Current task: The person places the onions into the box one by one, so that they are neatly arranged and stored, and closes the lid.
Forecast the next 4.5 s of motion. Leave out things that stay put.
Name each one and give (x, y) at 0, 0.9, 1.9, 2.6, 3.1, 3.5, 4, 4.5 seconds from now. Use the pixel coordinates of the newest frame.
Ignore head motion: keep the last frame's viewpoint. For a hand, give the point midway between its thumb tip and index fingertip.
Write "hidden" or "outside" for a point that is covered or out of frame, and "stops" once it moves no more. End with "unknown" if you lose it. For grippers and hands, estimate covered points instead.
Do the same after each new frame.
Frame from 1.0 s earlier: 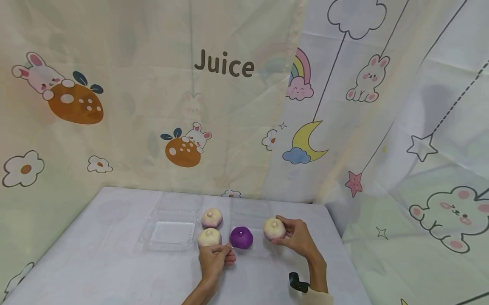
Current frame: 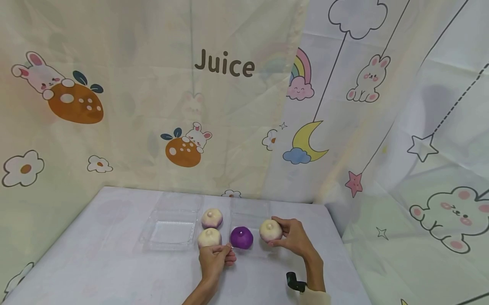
cream and purple onion: (270, 231) (267, 233) (264, 236) stops
right hand: (272, 233) (268, 234) (265, 239) (264, 244) (264, 241) (262, 243) (263, 240) (265, 227)

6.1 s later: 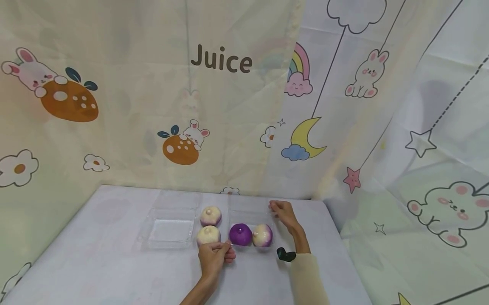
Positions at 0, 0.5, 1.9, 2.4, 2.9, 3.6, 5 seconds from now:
right hand: (273, 205) (277, 199) (281, 203) (280, 205) (281, 209) (279, 215) (278, 224)

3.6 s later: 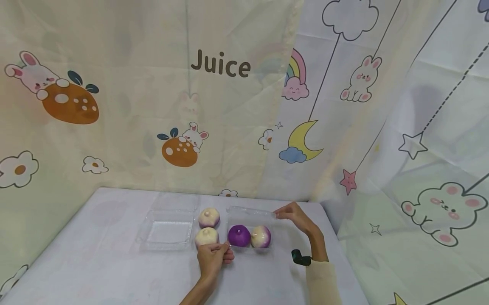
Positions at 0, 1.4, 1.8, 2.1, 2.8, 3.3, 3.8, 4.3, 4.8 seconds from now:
right hand: (277, 216) (275, 225) (275, 227) (275, 228) (274, 230) (274, 231) (274, 230) (274, 231) (277, 225)

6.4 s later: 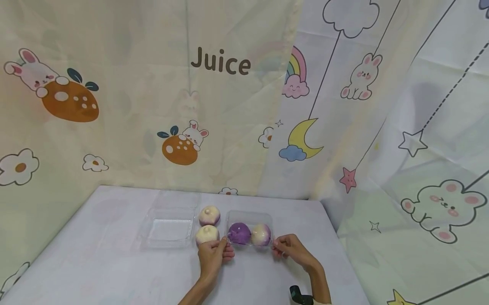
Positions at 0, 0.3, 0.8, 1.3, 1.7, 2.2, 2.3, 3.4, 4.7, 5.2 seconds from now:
left hand: (229, 242) (229, 243) (231, 243) (231, 244) (232, 244) (235, 242) (236, 241) (235, 245) (134, 229) (134, 234)
right hand: (275, 248) (275, 249) (275, 248) (275, 248) (276, 248) (277, 245) (278, 244) (286, 239) (278, 216) (254, 216)

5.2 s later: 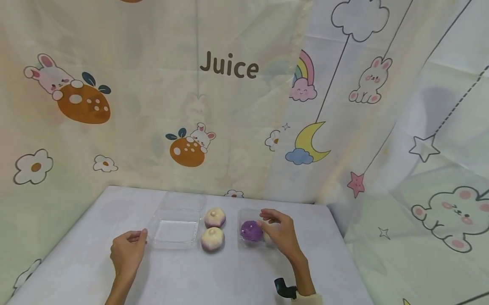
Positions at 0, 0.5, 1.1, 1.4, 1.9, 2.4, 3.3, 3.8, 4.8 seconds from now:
right hand: (260, 219) (240, 224) (221, 232) (216, 234) (213, 236) (212, 237) (210, 242) (210, 240) (212, 234)

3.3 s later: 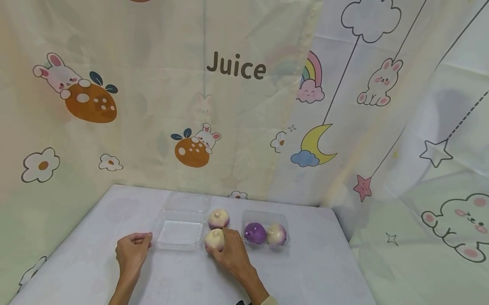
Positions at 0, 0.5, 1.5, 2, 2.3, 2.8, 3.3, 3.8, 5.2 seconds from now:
cream and purple onion: (215, 241) (216, 240) (216, 236) (215, 234) (214, 234) (212, 232) (209, 231) (205, 230) (197, 228)
right hand: (213, 244) (214, 242) (216, 236) (215, 234) (213, 233) (211, 232) (209, 230) (205, 230) (196, 228)

